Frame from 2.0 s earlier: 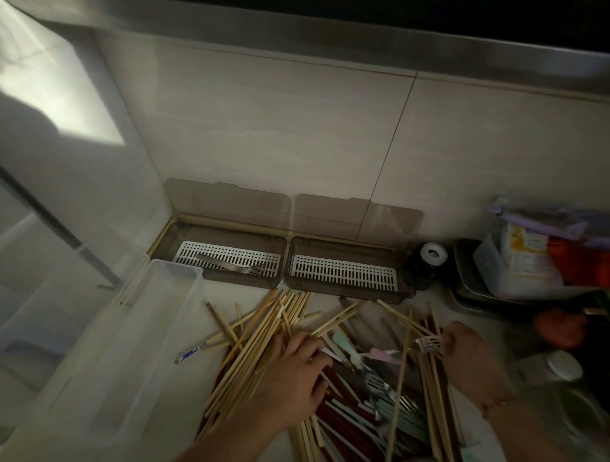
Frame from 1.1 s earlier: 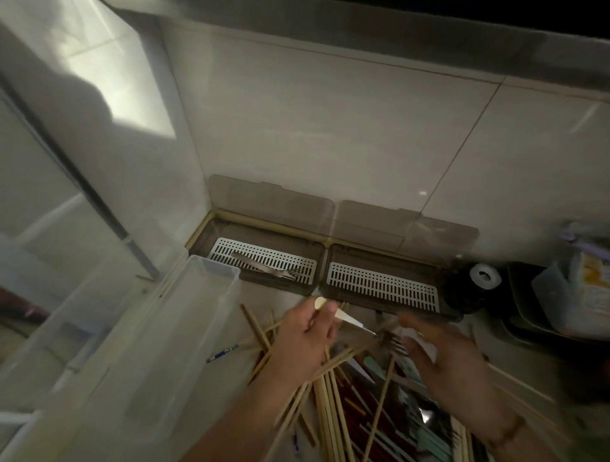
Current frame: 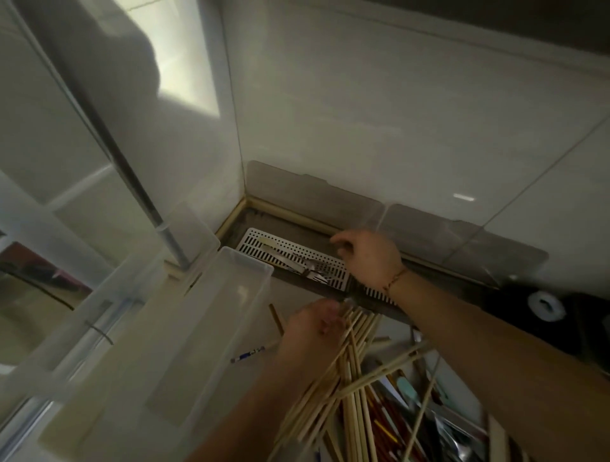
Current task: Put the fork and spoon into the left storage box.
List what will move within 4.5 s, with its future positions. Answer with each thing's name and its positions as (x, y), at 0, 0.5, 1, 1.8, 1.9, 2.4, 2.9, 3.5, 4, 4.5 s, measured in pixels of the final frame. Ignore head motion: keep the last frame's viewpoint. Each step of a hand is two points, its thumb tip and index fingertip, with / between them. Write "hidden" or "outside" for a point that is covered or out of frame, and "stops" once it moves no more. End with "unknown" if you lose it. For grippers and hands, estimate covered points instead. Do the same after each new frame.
mint-handled fork: (419, 406) (419, 406) (424, 427) (465, 454) (439, 445) (345, 263) (292, 261) (286, 260) stops
lavender-handled fork: hidden hidden hidden hidden hidden hidden hidden hidden (430, 441) (452, 441)
left hand: (342, 316)/(349, 319) (430, 461)/(428, 419) outside/(430, 431) (446, 408)/(461, 419) (426, 401)/(441, 408) (359, 363)/(369, 362) (394, 437)/(396, 435) (408, 434)/(411, 395) (415, 439)/(420, 410) (422, 439)/(423, 409)
right hand: (341, 247)/(330, 240) (459, 449)/(454, 437) outside/(475, 461) outside outside (369, 282)/(365, 280) (313, 264)/(306, 261) (438, 434)/(429, 425) outside outside

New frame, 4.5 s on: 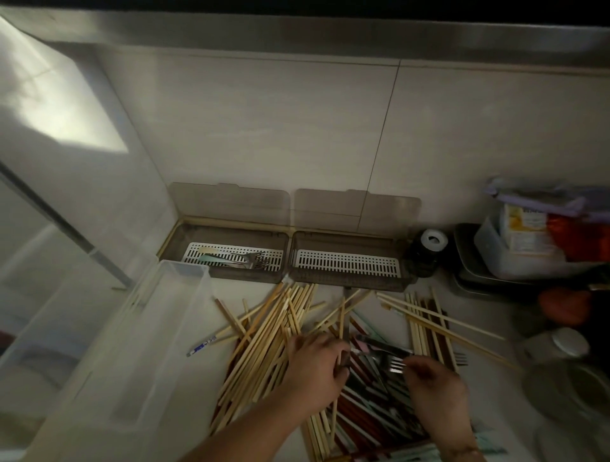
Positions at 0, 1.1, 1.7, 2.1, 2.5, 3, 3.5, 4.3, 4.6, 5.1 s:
lavender-handled fork: (372, 358) (320, 317) (253, 252) (233, 259) (228, 257) stops
steel table knife: hidden hidden hidden hidden hidden (343, 299) (345, 312) (344, 287) (248, 240) (222, 262)
left hand: (350, 365)/(351, 343) (275, 303)/(279, 310) (208, 259)/(218, 260) (242, 296)/(246, 300) (260, 306)/(263, 306) (335, 366)/(338, 340) (335, 372)/(332, 334) (324, 375)/(321, 336) (326, 385)/(320, 350) (328, 386)/(323, 353)
right hand: (401, 372)/(399, 366) (364, 332)/(364, 318) (275, 255)/(268, 255) (250, 256)/(248, 256) (279, 228)/(272, 228) (355, 327)/(355, 336) (331, 318)/(344, 332) (366, 299)/(360, 301) (269, 235)/(263, 237) (254, 256)/(236, 258)

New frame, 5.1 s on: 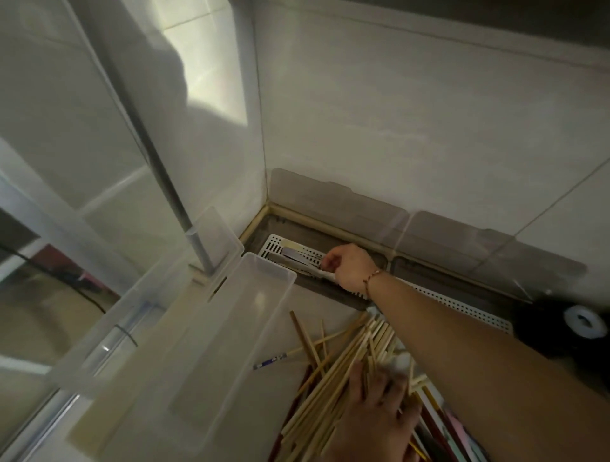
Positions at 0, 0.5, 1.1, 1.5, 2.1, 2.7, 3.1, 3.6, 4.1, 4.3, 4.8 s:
steel table knife: (305, 270) (319, 274) (319, 274) (319, 274) (319, 274) (319, 274) hidden hidden hidden hidden hidden
steel table knife: (495, 446) (495, 446) outside outside (459, 408) (335, 249) (305, 265) (318, 269) stops
large steel fork: hidden hidden (491, 444) (491, 444) (491, 444) (491, 444) (491, 444) (491, 444) (473, 436) (475, 438) (470, 412)
left hand: outside/(405, 418) (408, 447)/(409, 401) (416, 450)/(412, 403) (439, 444)/(425, 389) (408, 372)/(399, 398) (305, 281)/(308, 272) (312, 293)/(317, 292) (379, 334)/(386, 335) (452, 409)/(453, 404) (454, 416)/(458, 417) (454, 357)/(450, 352)
right hand: (343, 274)/(323, 271) (435, 346)/(424, 339) outside outside (522, 431)/(522, 406) (363, 262)/(358, 261) (328, 280)/(325, 277) (477, 363)/(470, 354) (488, 452)/(486, 444) (487, 445)/(491, 441) (457, 394)/(454, 382)

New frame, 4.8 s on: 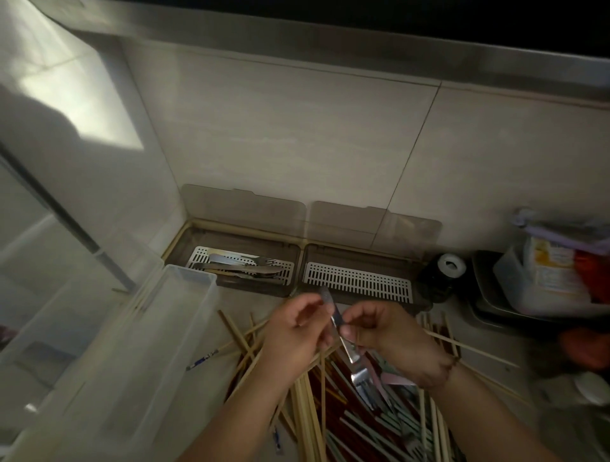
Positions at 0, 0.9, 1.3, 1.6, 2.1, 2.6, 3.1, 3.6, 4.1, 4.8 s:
large steel fork: (347, 345) (239, 264) (239, 262) (239, 272) (239, 272) (239, 272) (239, 272) (239, 272) hidden hidden
pink-handled fork: (381, 391) (381, 391) (381, 391) (381, 391) (381, 391) (383, 408) (317, 324) (244, 261) (233, 258) (233, 258)
left hand: (332, 306)/(332, 304) (250, 312)/(256, 312) (256, 316)/(261, 313) (310, 351)/(315, 346) (371, 402)/(370, 384) (372, 389)/(366, 348) (295, 299)/(302, 307) (248, 307)/(253, 308) (260, 311)/(264, 308) (381, 374)/(376, 352)
right hand: (339, 334)/(339, 327) (254, 264)/(242, 265) (258, 264)/(248, 265) (320, 286)/(314, 283) (387, 408)/(385, 400) (412, 421)/(398, 423) (342, 349)/(332, 347) (261, 258)/(259, 257) (279, 262)/(269, 255) (389, 372)/(407, 376)

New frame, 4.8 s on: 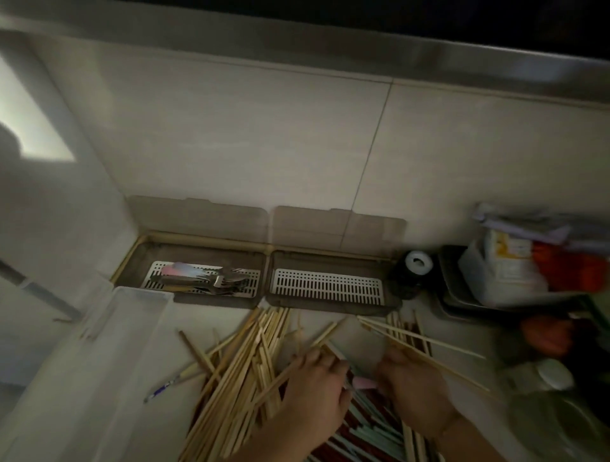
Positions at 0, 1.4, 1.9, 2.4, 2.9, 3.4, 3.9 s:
pink-handled spoon: (370, 384) (225, 260) (204, 278) stops
large steel fork: (442, 390) (442, 390) (442, 390) (442, 390) (442, 390) (387, 410) (407, 414)
small bunch of tan and brown chopsticks: (412, 352) (412, 352) (412, 352) (412, 352) (412, 352) (431, 401) (452, 388)
left hand: (353, 383)/(349, 359) (218, 337)/(220, 346) (218, 375)/(215, 372) (291, 421)/(294, 408) outside (375, 411)/(381, 385) (371, 398)/(377, 392)
right hand: (361, 382)/(381, 380) (242, 272)/(247, 271) (229, 269)/(231, 265) (362, 358)/(356, 347) outside (402, 441)/(410, 418) (448, 447)/(442, 424)

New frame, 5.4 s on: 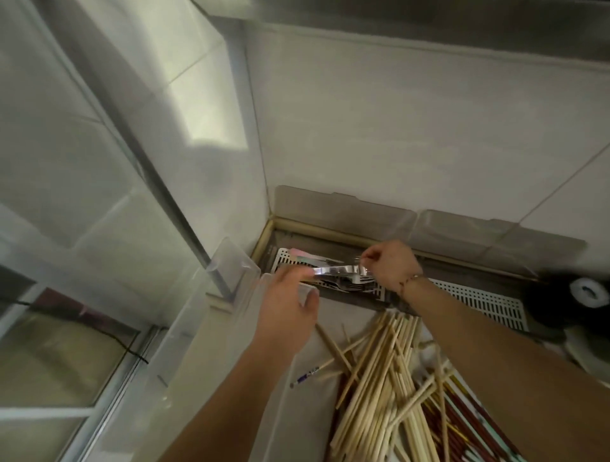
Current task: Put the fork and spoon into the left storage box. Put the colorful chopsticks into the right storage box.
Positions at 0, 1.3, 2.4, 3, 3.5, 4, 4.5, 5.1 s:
pile of wooden chopsticks: (379, 381) (379, 381) (398, 392) (393, 395) (395, 406) (381, 386) (361, 379) (350, 370)
left hand: (315, 288)/(317, 270) (341, 307)/(331, 288) (406, 405)/(406, 376) (425, 321)/(423, 288) (438, 349)/(438, 316) (477, 446)/(462, 413) (405, 413)/(404, 386) (402, 393)/(407, 372)
right hand: (362, 259)/(357, 262) (426, 321)/(420, 310) (498, 401)/(470, 373) (564, 445)/(545, 428) (529, 398)/(519, 394) (522, 445)/(524, 443) (526, 426)/(516, 421) (513, 440)/(520, 434)

